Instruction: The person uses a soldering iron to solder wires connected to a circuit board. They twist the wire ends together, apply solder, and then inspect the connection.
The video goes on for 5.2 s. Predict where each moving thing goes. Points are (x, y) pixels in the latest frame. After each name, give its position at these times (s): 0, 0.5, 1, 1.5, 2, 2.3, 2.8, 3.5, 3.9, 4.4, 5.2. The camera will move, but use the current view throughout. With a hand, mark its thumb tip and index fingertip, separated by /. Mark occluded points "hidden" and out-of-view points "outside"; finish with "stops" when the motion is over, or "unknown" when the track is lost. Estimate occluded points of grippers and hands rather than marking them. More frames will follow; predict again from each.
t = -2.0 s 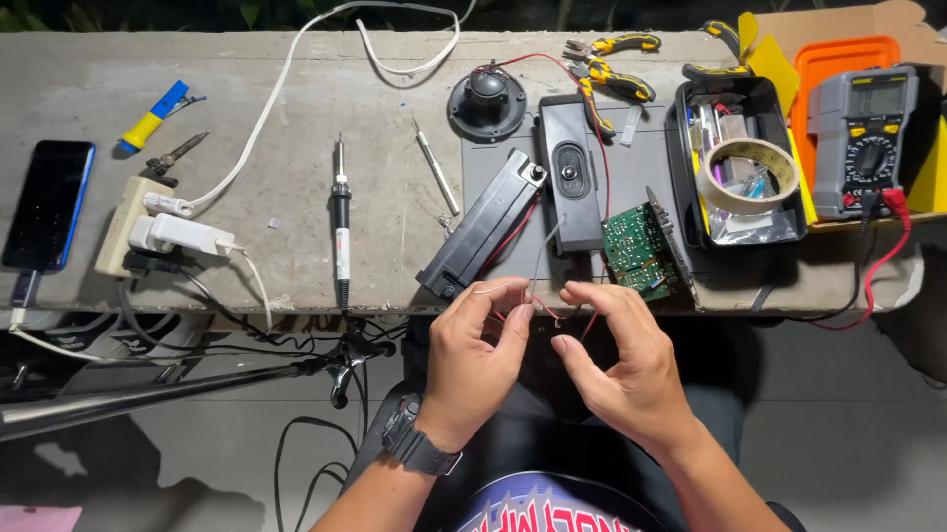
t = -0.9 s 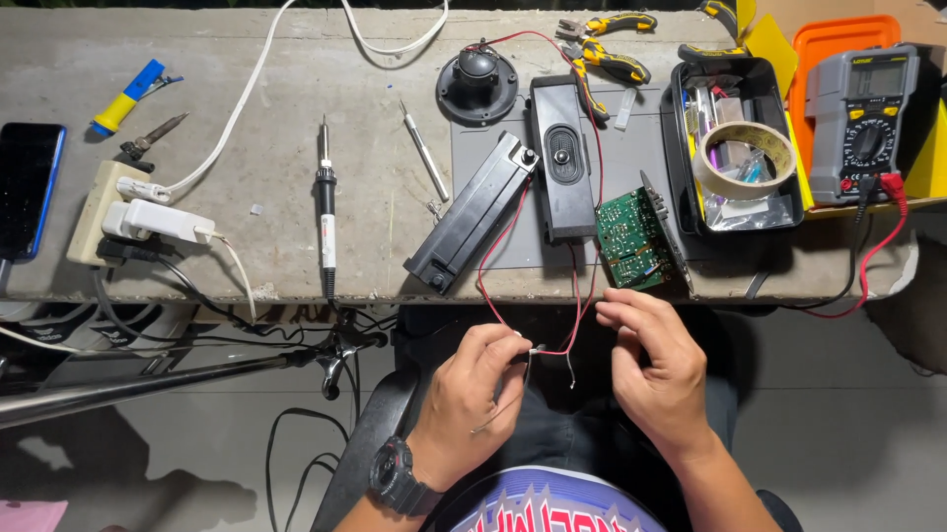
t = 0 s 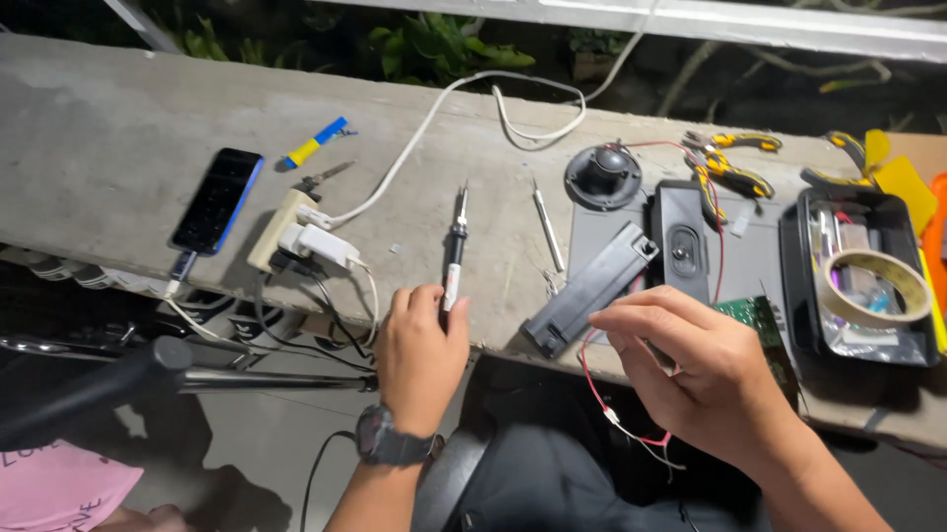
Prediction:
black and white soldering iron: (454, 259) (487, 261) (529, 164) (499, 87) (497, 95) (500, 98) (500, 80) (524, 73) (521, 76) (660, 340) (798, 435)
small bundle of solder wire: (553, 281) (553, 281) (553, 281) (553, 281) (553, 281) (553, 281) (553, 281) (553, 281) (553, 281) (553, 281) (507, 298)
left hand: (464, 302)/(445, 299) (489, 302)/(487, 311) (480, 266)/(493, 269) (489, 263)/(491, 260) (487, 265)/(490, 263) (486, 265)/(488, 266) (485, 265)/(488, 264) (480, 267)/(487, 266) (483, 266)/(489, 263) (522, 275)/(535, 265) (486, 298)/(488, 296)
right hand: (619, 335)/(596, 329) (548, 308)/(498, 296) (514, 191)/(519, 175) (494, 98)/(490, 81) (494, 104)/(489, 92) (506, 116)/(482, 97) (504, 88)/(490, 78) (540, 44)/(537, 67) (532, 51)/(526, 82) (659, 357)/(653, 328) (773, 462)/(795, 417)

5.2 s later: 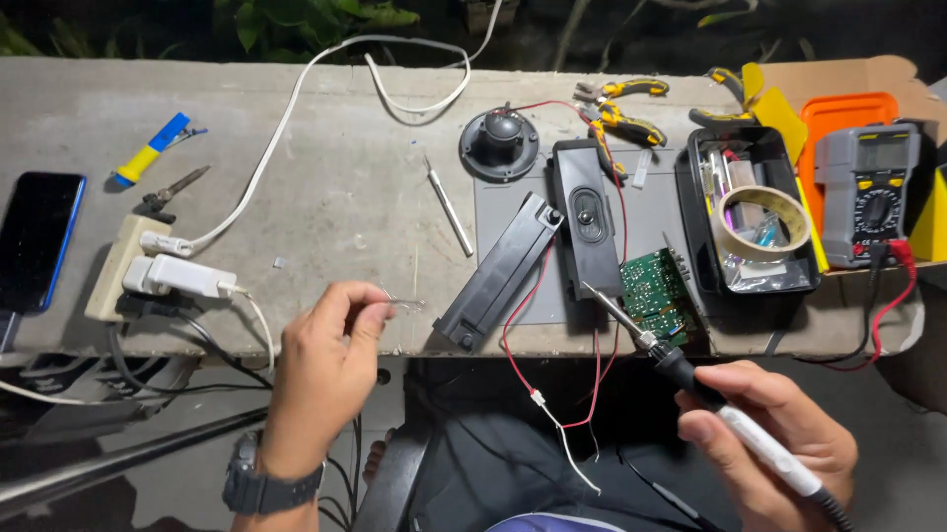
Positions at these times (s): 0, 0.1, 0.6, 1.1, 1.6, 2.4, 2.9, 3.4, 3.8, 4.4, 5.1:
black and white soldering iron: (707, 396) (719, 398) (719, 410) (742, 438) (771, 471) (808, 442) (804, 431) (649, 348) (624, 353) (620, 346) (810, 364)
red and white wires: (558, 423) (558, 423) (558, 423) (558, 423) (552, 421) (578, 297) (578, 299) (582, 298) (584, 305) (581, 317) (594, 308)
small bundle of solder wire: (402, 304) (429, 347) (474, 417) (491, 434) (538, 445) (574, 335) (569, 316) (545, 298) (542, 308) (543, 311) (529, 306)
left hand: (379, 309)/(382, 305) (404, 351)/(406, 324) (490, 431)/(478, 401) (507, 434)/(504, 430) (530, 444)/(536, 450) (570, 346)/(580, 338) (561, 320)/(570, 313) (539, 308)/(557, 319) (537, 307)/(552, 322) (535, 310)/(552, 321) (545, 313)/(545, 316)
right hand: (688, 423)/(704, 375) (709, 417)/(715, 372) (741, 419)/(715, 384) (761, 439)/(736, 419) (802, 494)/(761, 444) (803, 480)/(817, 431) (801, 447)/(813, 403) (595, 350)/(609, 345) (568, 348)/(582, 357) (580, 335)/(579, 351) (806, 391)/(844, 333)

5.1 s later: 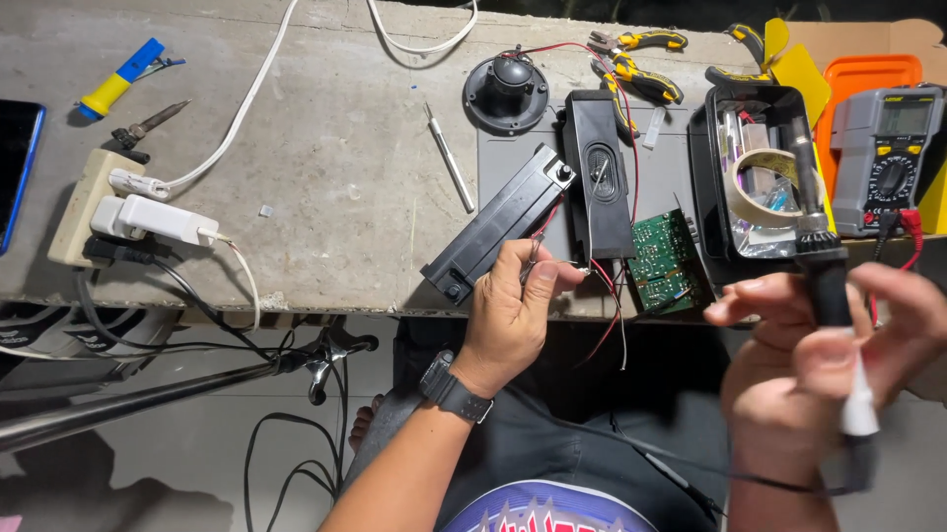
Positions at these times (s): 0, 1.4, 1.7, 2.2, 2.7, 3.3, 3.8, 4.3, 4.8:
black and white soldering iron: (834, 310) (914, 339) (882, 331) (884, 231) (842, 172) (804, 185) stops
red and white wires: (595, 266) (624, 226) (636, 215) (646, 221) (635, 231) stops
small bundle of solder wire: (534, 254) (607, 237) (616, 234) (631, 228) (618, 238) (623, 237) stops
left hand: (550, 263)/(549, 266) (611, 248)/(609, 234) (621, 226)/(618, 227) (623, 230)/(620, 229) (617, 241)/(615, 240) (618, 242)/(618, 236) stops
right hand: (834, 334)/(870, 280) outside/(902, 315) (880, 338)/(882, 302) (929, 192)/outside (863, 132)/(849, 150) (817, 150)/(805, 172) (810, 146)/(787, 175) (810, 149)/(796, 173) (807, 151)/(795, 175)

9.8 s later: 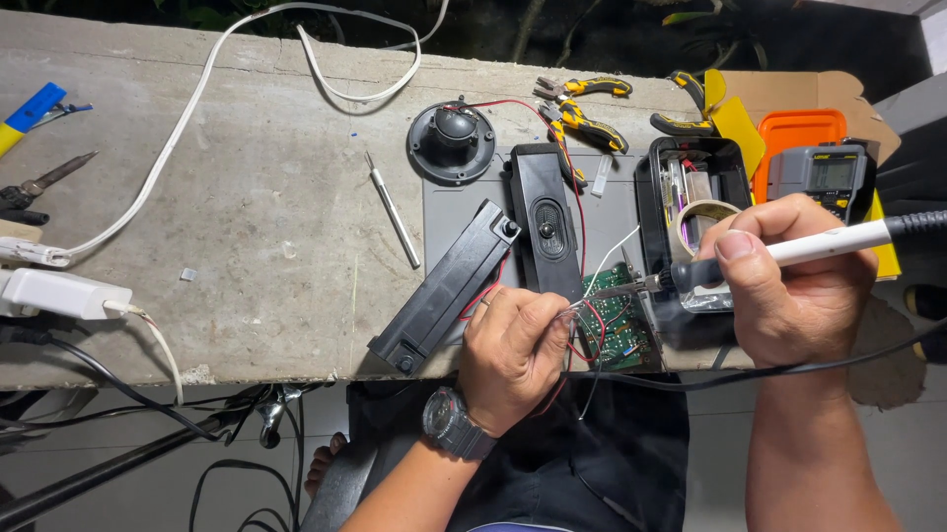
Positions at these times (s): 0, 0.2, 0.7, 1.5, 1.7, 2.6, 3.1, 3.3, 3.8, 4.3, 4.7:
black and white soldering iron: (725, 269) (724, 269) (725, 269) (804, 304) (743, 298) (681, 318) (688, 309) (676, 323) (655, 401) outside (333, 400)
red and white wires: (580, 303) (581, 303) (581, 303) (578, 301) (578, 301) (579, 300) (577, 303) (568, 312) (544, 373) stops
small bundle of solder wire: (570, 310) (571, 311) (569, 308) (565, 310) (565, 309) (549, 331) (531, 334) (516, 343) (388, 355) (338, 296) (338, 296)
left hand: (564, 312)/(565, 303) (564, 312)/(565, 303) (561, 311)/(562, 302) (557, 313)/(558, 306) (556, 316)/(559, 308) (553, 336)/(549, 336) (555, 326)/(553, 331) (534, 345)/(534, 347) (361, 367)/(385, 333) (299, 299)/(291, 267) (353, 518)/(354, 438)
right hand: (729, 231)/(729, 250) (729, 232)/(730, 252) (730, 231)/(730, 250) (819, 324)/(819, 284) (709, 313)/(729, 296) (614, 314)/(668, 298) (619, 311)/(671, 293) (603, 336)/(656, 313) (589, 413)/(634, 398) outside/(440, 504) (367, 481)/(299, 378)

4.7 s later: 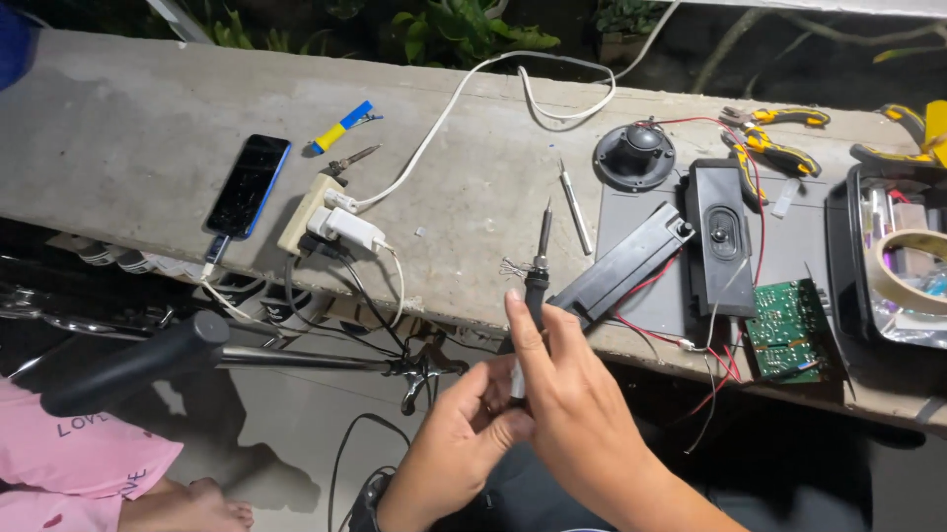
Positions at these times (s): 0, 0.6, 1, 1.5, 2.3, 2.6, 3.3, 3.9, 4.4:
black and white soldering iron: (528, 325) (472, 230) (474, 234) stops
red and white wires: (706, 349) (706, 349) (706, 349) (706, 349) (717, 379) (701, 378) (733, 346) (755, 365) (778, 367)
left hand: (532, 415)/(535, 362) (451, 273)/(454, 253) (459, 283)/(449, 254) (650, 388)/(657, 379) (687, 385)/(690, 343) (664, 378)/(671, 364) (724, 376)/(728, 350) (733, 375)/(738, 369) (757, 380)/(770, 366)
right hand: (535, 405)/(513, 298) (606, 475)/(594, 432) (755, 454)/(751, 431) (795, 439)/(788, 428) (760, 419)/(775, 400) (753, 393)/(766, 380) (761, 366)/(762, 366) (760, 385)/(759, 384) (774, 392)/(773, 385)

